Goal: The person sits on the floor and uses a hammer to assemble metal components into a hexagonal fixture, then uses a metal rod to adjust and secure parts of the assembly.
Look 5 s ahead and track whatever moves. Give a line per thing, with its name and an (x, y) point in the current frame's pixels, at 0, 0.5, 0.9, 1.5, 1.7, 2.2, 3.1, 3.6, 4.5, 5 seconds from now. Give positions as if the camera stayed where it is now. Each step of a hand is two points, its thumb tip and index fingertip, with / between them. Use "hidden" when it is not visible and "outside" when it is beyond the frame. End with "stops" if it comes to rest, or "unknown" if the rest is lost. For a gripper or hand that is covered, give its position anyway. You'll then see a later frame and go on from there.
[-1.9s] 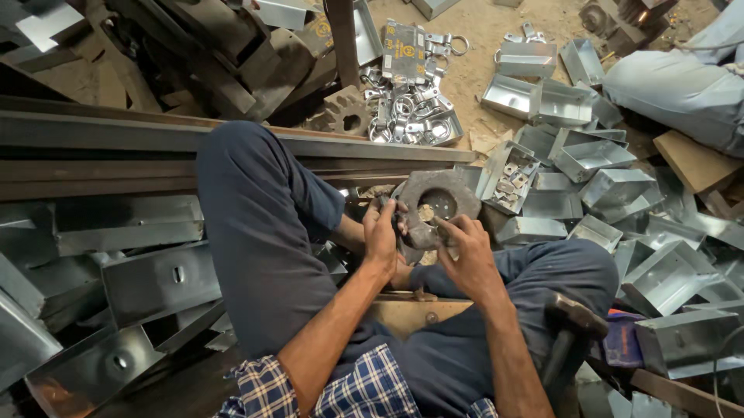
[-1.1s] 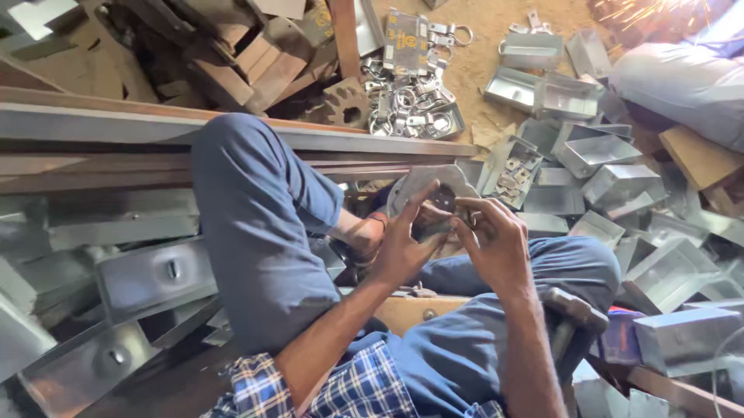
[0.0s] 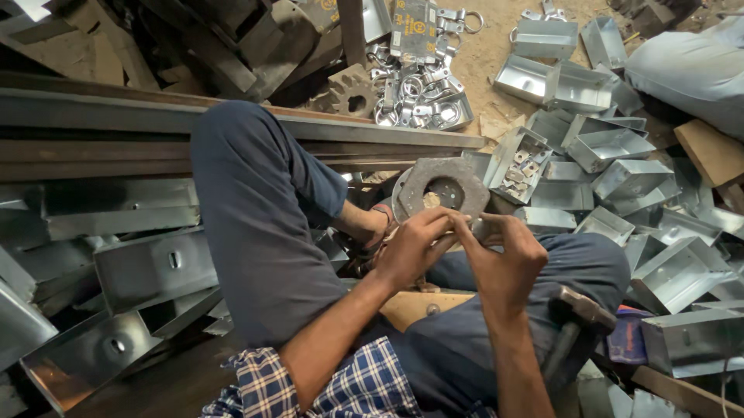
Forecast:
hammer: (573, 329) (572, 334) (571, 338) (588, 324) (559, 288) (689, 309) (546, 242) (497, 227) (494, 242) (700, 305)
short metal punch rod: hidden (439, 205) (447, 214) (445, 227) (448, 227) (447, 230) (448, 229) (447, 212) (453, 216) (441, 224)
left hand: (457, 240)/(462, 223) (451, 223)/(444, 209) (455, 227)/(448, 213) (444, 238)/(447, 223) (447, 238)/(450, 219) (449, 240)/(451, 222) (443, 232)/(446, 216) (450, 237)/(448, 217) (450, 230)/(450, 207) (443, 234)/(448, 215)
right hand: (458, 219)/(483, 218) (537, 233)/(552, 219) (535, 357)/(597, 370) (585, 364)/(586, 361) (553, 335)/(536, 318) (515, 290)/(519, 287) (507, 316)/(512, 289) (493, 282)/(495, 271) (481, 288)/(491, 278) (497, 290)/(510, 275)

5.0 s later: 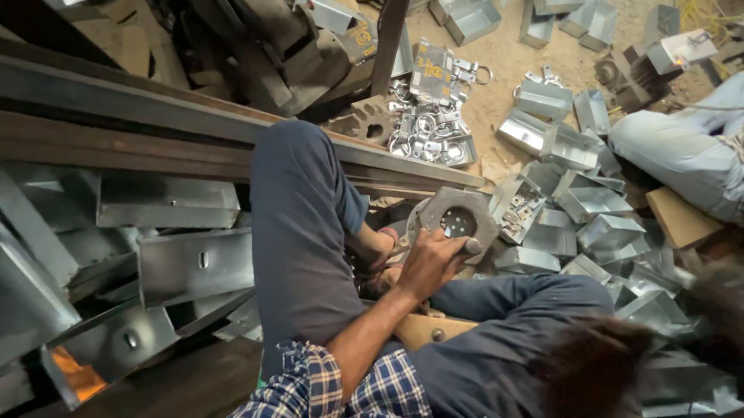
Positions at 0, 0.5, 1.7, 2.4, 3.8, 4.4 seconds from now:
hammer: (692, 343) (549, 323) (545, 328) (558, 334) (556, 323) (550, 323)
short metal punch rod: (468, 248) (460, 255) hidden (419, 338) stops
left hand: (464, 259)/(470, 242) (483, 263)/(478, 246) (466, 325)/(453, 317) (475, 270)/(484, 249) (475, 251)/(474, 242) (478, 250)/(479, 242)
right hand: (508, 316)/(519, 304) (535, 358)/(530, 353) (539, 361)/(525, 357) (549, 361)/(529, 360) (549, 346)/(532, 347) (544, 348)/(528, 349)

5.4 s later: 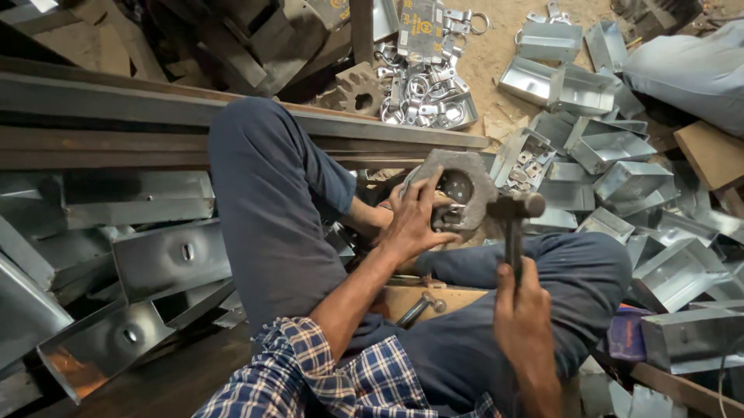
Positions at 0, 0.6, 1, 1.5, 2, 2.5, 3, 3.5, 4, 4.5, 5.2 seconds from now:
hammer: (514, 233) (531, 218) (529, 209) (566, 215) (584, 197) (592, 189) (551, 196) (518, 260) (514, 224) (475, 221) (507, 220)
left hand: (458, 242)/(441, 173) (449, 237)/(433, 171) (449, 239)/(443, 171) (446, 240)/(419, 163) (454, 231)/(409, 159) (450, 237)/(412, 163) (450, 236)/(424, 161) (460, 244)/(451, 212) (462, 239)/(417, 164) (461, 237)/(410, 166) (461, 234)/(410, 161)
right hand: (504, 266)/(505, 270) (505, 259)/(510, 261) (507, 249)/(513, 259) (538, 268)/(540, 276) (517, 259)/(521, 251) (525, 263)/(532, 260) (540, 238)/(540, 242) (511, 291)/(507, 299) (509, 258)/(510, 256) (478, 259)/(489, 259) (493, 263)/(507, 269)

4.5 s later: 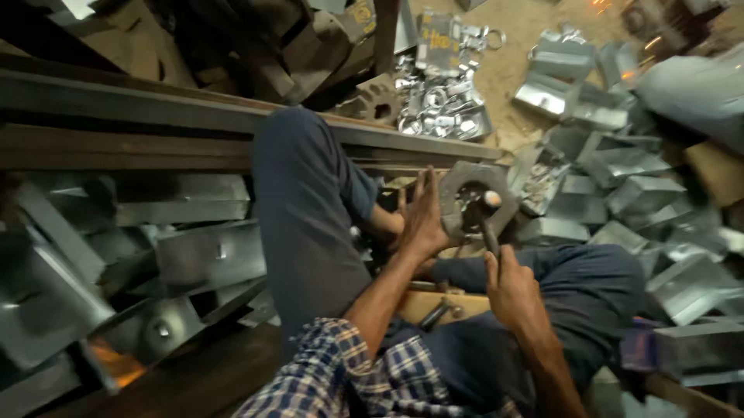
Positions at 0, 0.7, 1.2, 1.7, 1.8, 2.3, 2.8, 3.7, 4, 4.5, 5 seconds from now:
hammer: (487, 225) (518, 224) (489, 229) (634, 226) (568, 230) (556, 305) (543, 281) (516, 164) (546, 136) (525, 149) (522, 164)
small metal latch bracket: (472, 224) (472, 224) (472, 224) (472, 224) (472, 224) (480, 197) (488, 173) stops
left hand: (471, 241)/(425, 171) (472, 238)/(426, 166) (444, 219)/(426, 172) (477, 244)/(429, 173) (473, 255)/(452, 181) (486, 206)/(490, 199) (478, 207)/(486, 167) (466, 204)/(479, 176) stops
right hand: (489, 261)/(499, 263) (505, 264)/(517, 271) (490, 279)/(503, 269) (574, 260)/(587, 261) (552, 273)/(550, 276) (549, 332)/(551, 325) (541, 310)/(542, 303) (522, 181)/(534, 184) (535, 176)/(545, 185) (526, 174)/(536, 175) (524, 176)/(531, 186)

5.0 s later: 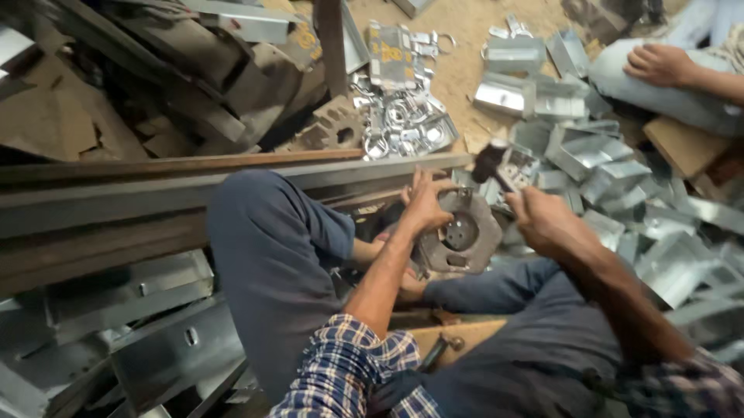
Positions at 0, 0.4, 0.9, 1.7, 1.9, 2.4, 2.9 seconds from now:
hammer: (498, 175) (502, 185) (540, 163) (521, 162) (601, 116) (616, 128) (597, 142)
right hand: (502, 189)/(511, 196) (508, 199)/(521, 210) (544, 191)/(552, 194) (531, 188)/(538, 190) (562, 178)/(559, 186) (554, 204)/(567, 192) (528, 211)/(533, 206)

